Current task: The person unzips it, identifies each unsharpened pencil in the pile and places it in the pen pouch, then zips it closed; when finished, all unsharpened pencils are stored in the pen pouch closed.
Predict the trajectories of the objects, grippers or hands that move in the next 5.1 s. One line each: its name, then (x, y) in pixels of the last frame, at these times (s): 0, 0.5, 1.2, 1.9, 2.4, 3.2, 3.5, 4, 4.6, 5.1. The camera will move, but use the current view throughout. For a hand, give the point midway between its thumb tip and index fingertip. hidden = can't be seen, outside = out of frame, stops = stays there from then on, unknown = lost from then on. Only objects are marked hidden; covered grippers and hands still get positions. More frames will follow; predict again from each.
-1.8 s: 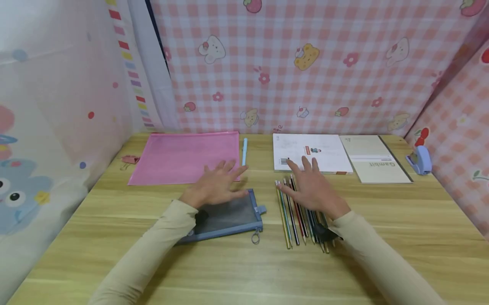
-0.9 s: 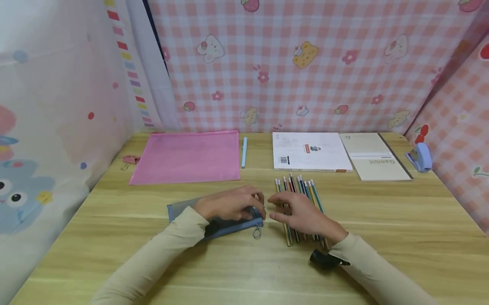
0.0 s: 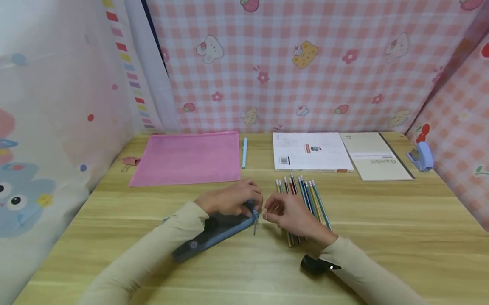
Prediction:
blue mesh pen pouch: (214, 231) (222, 240) (225, 215) (224, 216) (238, 209) (228, 212) (228, 214) (230, 219) (235, 215) (240, 208)
yellow unsharpened pencil: (288, 237) (288, 237) (288, 237) (288, 237) (288, 237) (288, 237) (282, 214) (278, 215) (255, 179) (248, 186)
left hand: (253, 212) (254, 190) (233, 164) (235, 170) (238, 177) (239, 183) (242, 185) (243, 188) (244, 179) (239, 171)
right hand: (262, 212) (253, 203) (247, 239) (248, 250) (256, 237) (275, 206) (275, 209) (269, 206) (253, 172) (246, 187)

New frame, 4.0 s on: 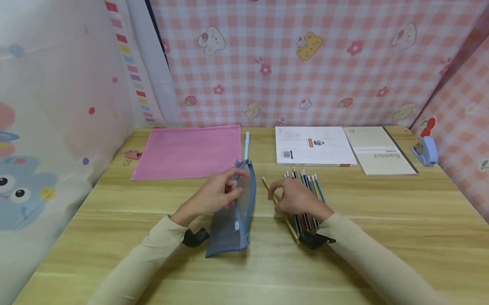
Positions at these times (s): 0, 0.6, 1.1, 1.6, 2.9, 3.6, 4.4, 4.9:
blue mesh pen pouch: (232, 213) (237, 209) (242, 203) (242, 205) (240, 209) (242, 211) stops
yellow unsharpened pencil: (280, 210) (260, 174) (251, 179) hidden hidden hidden hidden hidden
dark blue unsharpened pencil: hidden hidden hidden hidden (292, 202) (273, 175) (252, 187) hidden
left hand: (245, 182) (246, 174) (241, 166) (241, 168) (245, 174) stops
right hand: (271, 201) (255, 167) (248, 181) (251, 180) (286, 200) (269, 170) (251, 197) (290, 189)

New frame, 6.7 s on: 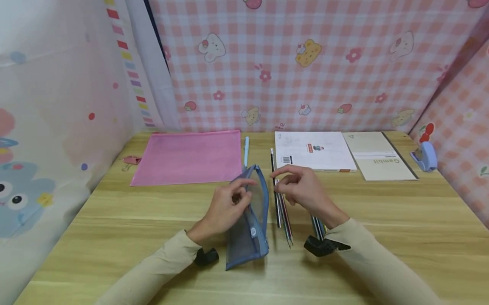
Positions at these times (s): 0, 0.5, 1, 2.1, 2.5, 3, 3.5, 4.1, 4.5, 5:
black unsharpened pencil: (276, 188) (260, 196) hidden hidden hidden hidden hidden hidden hidden hidden
blue unsharpened pencil: (310, 198) (310, 198) hidden (312, 209) (310, 208) (295, 191) (279, 191) (265, 187) (260, 196) hidden
right hand: (270, 182) (257, 195) (262, 193) (305, 206) (302, 204) (290, 188) (274, 185) (263, 189) (260, 207) (289, 191)

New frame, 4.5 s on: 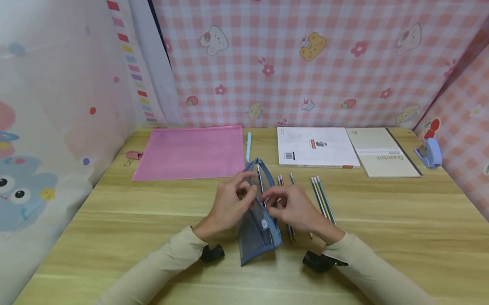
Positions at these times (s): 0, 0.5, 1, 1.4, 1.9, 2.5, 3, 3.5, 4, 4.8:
yellow unsharpened pencil: (322, 203) (322, 203) (322, 203) (322, 203) (326, 214) (324, 214) (302, 192) (274, 183) (265, 199) hidden
teal sharpened pencil: (328, 205) (328, 205) (328, 205) (331, 211) (339, 214) stops
right hand: (262, 203) (292, 188) (322, 202) (319, 206) (318, 208) (311, 207) (290, 182) (265, 179) (259, 198) (269, 220)

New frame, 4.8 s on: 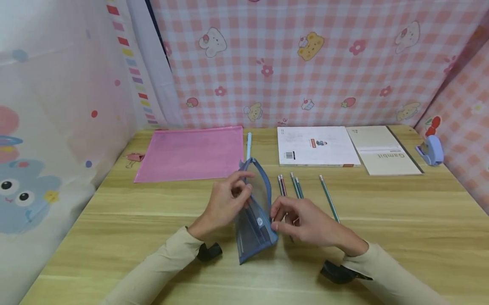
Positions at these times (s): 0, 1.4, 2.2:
blue mesh pen pouch: (254, 213) (246, 197) (234, 214)
left hand: (251, 180) (255, 231) (220, 256)
right hand: (269, 219) (260, 212) (267, 168)

